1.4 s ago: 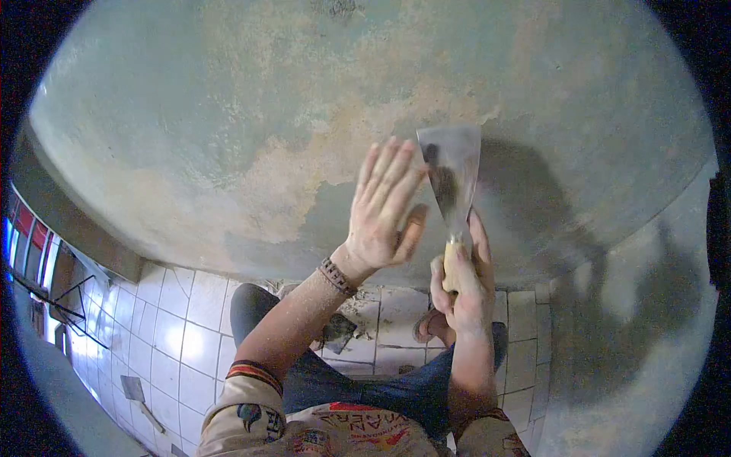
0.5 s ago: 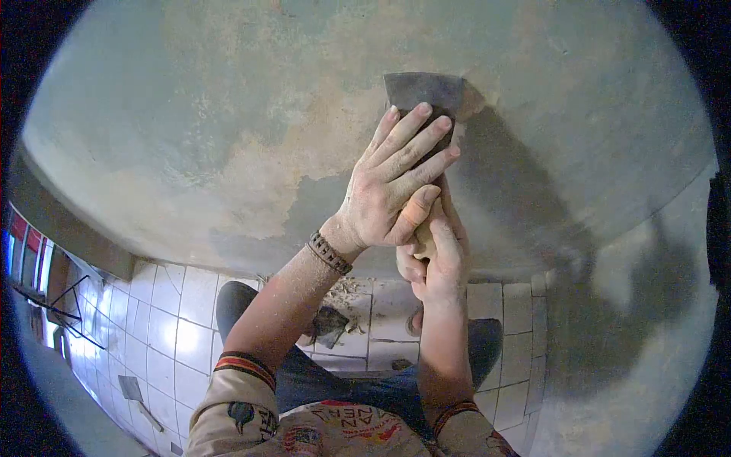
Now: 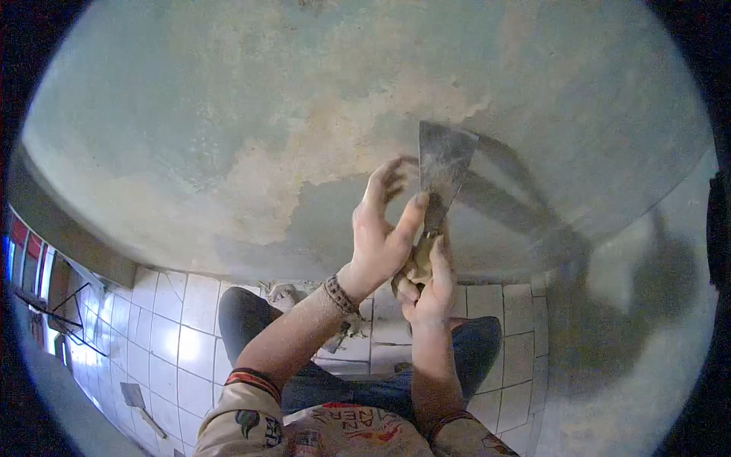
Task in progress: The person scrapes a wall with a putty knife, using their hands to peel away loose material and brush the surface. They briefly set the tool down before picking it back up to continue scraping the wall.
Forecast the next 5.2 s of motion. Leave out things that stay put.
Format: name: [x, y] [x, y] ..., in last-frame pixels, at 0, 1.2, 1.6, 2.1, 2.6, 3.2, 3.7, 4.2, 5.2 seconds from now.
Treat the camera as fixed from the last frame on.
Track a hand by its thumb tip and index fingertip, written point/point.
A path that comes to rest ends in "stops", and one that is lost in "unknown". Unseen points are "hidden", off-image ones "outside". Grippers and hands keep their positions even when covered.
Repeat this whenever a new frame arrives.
putty knife with yellow handle: [439, 192] [430, 209] [430, 219] [421, 194] [416, 179] [431, 196] [400, 185] [387, 187] [380, 200]
left hand: [423, 196]/[411, 163] [431, 202]/[433, 222] [397, 190]/[369, 150] [416, 236]/[406, 185] [436, 234]/[410, 177] [440, 238]/[406, 179] [409, 219]/[385, 177] [379, 218]/[372, 180] [389, 232]/[384, 190]
right hand: [445, 237]/[431, 216] [445, 242]/[428, 241] [431, 255]/[420, 243] [442, 228]/[440, 203] [441, 216]/[440, 196] [468, 212]/[468, 199] [421, 199]/[426, 178] [408, 197]/[416, 176] [402, 215]/[406, 193]

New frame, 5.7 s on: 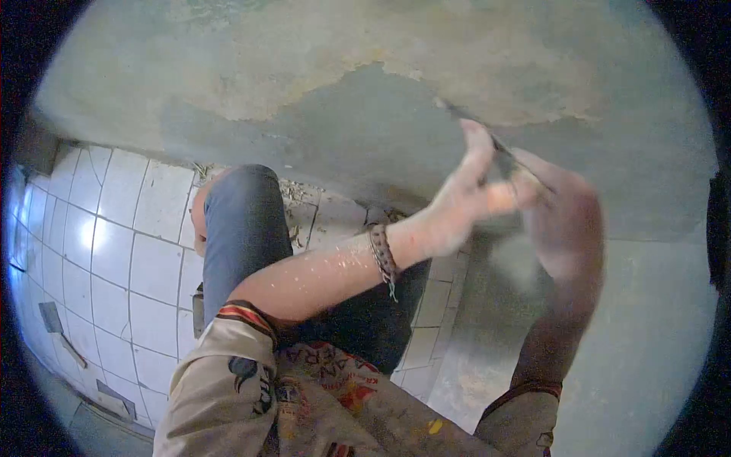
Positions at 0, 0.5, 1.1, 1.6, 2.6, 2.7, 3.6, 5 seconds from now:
putty knife with yellow handle: [499, 146] [522, 151] [523, 157] [506, 150] [462, 154] [493, 154] [464, 155] [472, 134]
left hand: [518, 186]/[474, 128] [524, 188]/[475, 134] [531, 195]/[495, 136] [521, 211]/[467, 127] [498, 176]/[445, 132] [506, 184]/[452, 133] [493, 171]/[445, 140] [506, 175]/[448, 114]
right hand: [532, 194]/[526, 162] [538, 181]/[533, 153] [544, 182]/[545, 160] [520, 180]/[514, 157] [495, 185]/[483, 159] [511, 180]/[500, 152] [491, 176]/[479, 148] [513, 169]/[504, 143]

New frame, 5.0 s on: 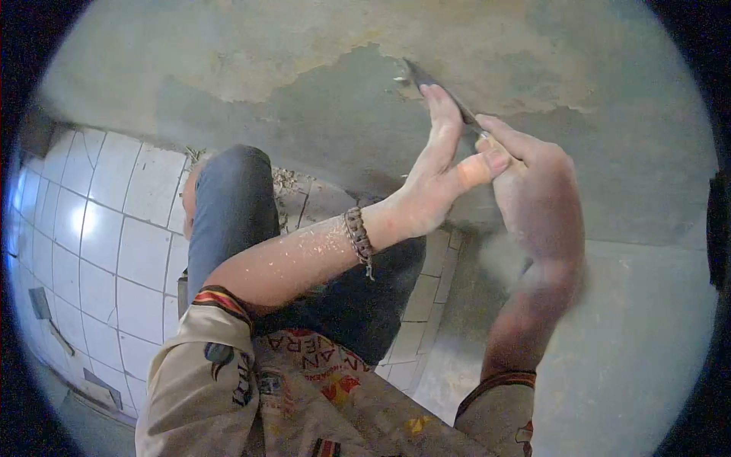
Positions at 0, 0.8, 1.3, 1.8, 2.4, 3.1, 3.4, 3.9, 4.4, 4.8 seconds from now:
putty knife with yellow handle: [465, 114] [446, 110] [466, 103] [454, 97] [446, 90] [400, 75] [385, 71] [378, 70] [378, 58] [368, 72]
left hand: [498, 152]/[442, 97] [469, 122]/[421, 97] [479, 129]/[426, 88] [466, 107]/[437, 85] [454, 94]/[421, 81] [429, 72]/[444, 74] [411, 56]/[456, 70] [397, 59]/[437, 76] [379, 53]/[415, 60] [386, 60]/[420, 74]
right hand: [505, 147]/[496, 124] [486, 136]/[468, 116] [505, 131]/[489, 101] [496, 125]/[471, 91] [471, 112]/[455, 93] [438, 97]/[422, 81] [430, 95]/[423, 86] [417, 89]/[429, 87] [396, 76]/[409, 73] [395, 89]/[405, 82]

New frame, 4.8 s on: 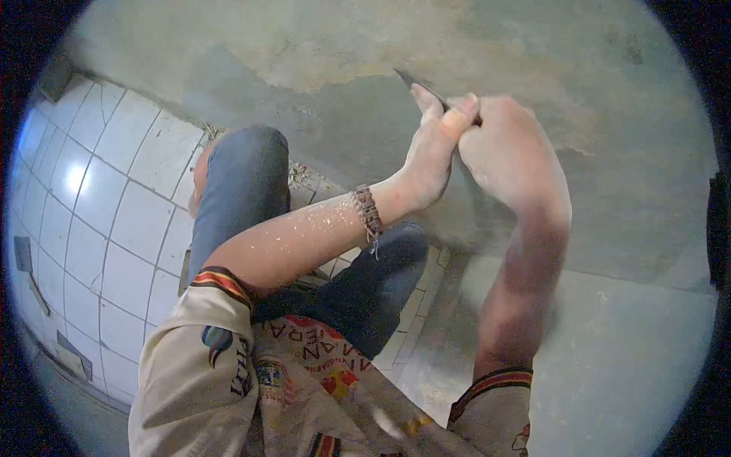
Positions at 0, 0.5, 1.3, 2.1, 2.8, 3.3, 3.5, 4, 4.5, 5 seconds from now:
putty knife with yellow handle: [442, 102] [465, 115] [496, 143] [509, 162] [450, 149] [435, 179] [433, 198] [458, 212] [445, 186] [482, 162]
left hand: [467, 99]/[477, 112] [493, 124]/[461, 117] [501, 148]/[485, 139] [522, 183]/[490, 153] [461, 149]/[473, 167] [436, 85]/[413, 104] [430, 87]/[416, 109] [412, 94]/[402, 115] [424, 88]/[414, 102] [461, 159]/[440, 128]
right hand: [468, 125]/[470, 119] [496, 147]/[485, 119] [514, 168]/[505, 158] [521, 185]/[508, 159] [467, 176]/[467, 177] [440, 209]/[438, 194] [436, 227]/[435, 210] [455, 245]/[454, 226] [448, 231]/[453, 210] [503, 199]/[506, 173]

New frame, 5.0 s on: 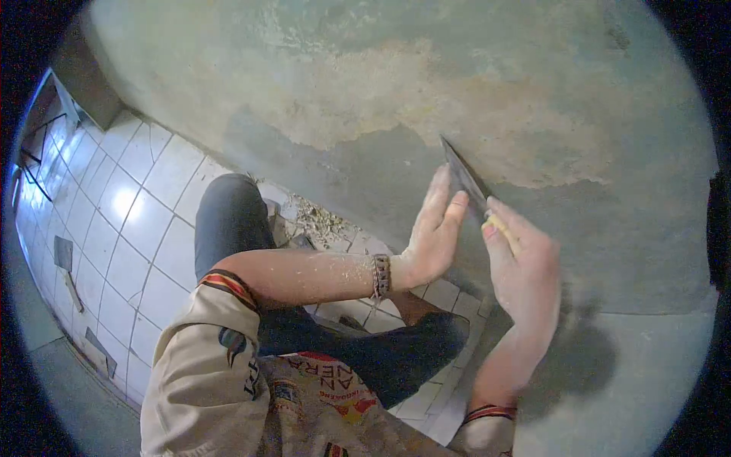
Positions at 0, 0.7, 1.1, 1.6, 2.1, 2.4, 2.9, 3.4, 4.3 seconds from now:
putty knife with yellow handle: [475, 194] [440, 163] [443, 168] [423, 162] [410, 154] [414, 155] [417, 160] [421, 163] [452, 182]
left hand: [457, 194]/[438, 167] [450, 174]/[437, 159] [451, 180]/[419, 153] [433, 165]/[443, 148] [434, 176]/[453, 174] [438, 185]/[452, 177] [436, 174]/[449, 166] [437, 181]/[453, 154] [464, 195]/[462, 167]
right hand: [491, 227]/[496, 201] [462, 189]/[467, 177] [453, 185]/[455, 177] [452, 186]/[448, 168] [443, 181]/[441, 166] [440, 182]/[440, 168] [445, 178]/[450, 154] [443, 179]/[453, 158] [458, 206]/[470, 181]

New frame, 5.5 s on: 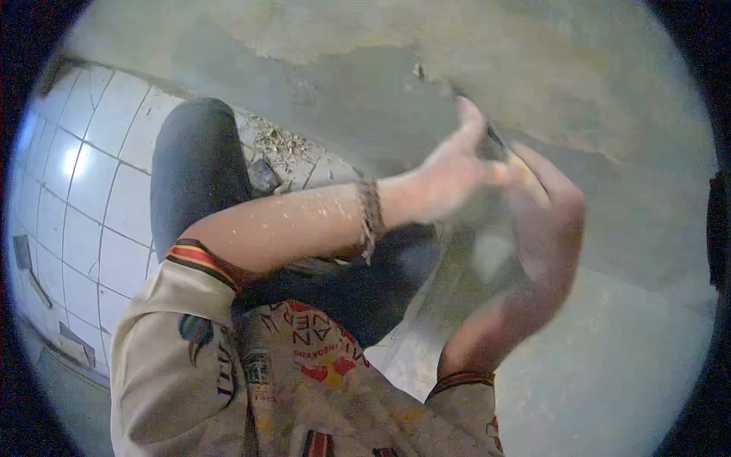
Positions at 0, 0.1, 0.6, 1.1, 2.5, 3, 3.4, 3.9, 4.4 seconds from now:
putty knife with yellow handle: [498, 141] [490, 139] [470, 138] [466, 135] [456, 130] [454, 135] [420, 133] [417, 137] [423, 136]
left hand: [512, 176]/[470, 105] [514, 173]/[471, 109] [505, 167]/[471, 118] [501, 166]/[465, 113] [479, 158]/[430, 97] [478, 177]/[425, 95] [445, 172]/[403, 95] [453, 183]/[405, 102] [441, 190]/[402, 102]
right hand: [518, 171]/[520, 151] [520, 178]/[524, 158] [494, 172]/[506, 148] [492, 171]/[496, 143] [477, 172]/[483, 137] [467, 179]/[472, 151] [433, 172]/[438, 148] [422, 167]/[431, 145] [426, 174]/[436, 147]

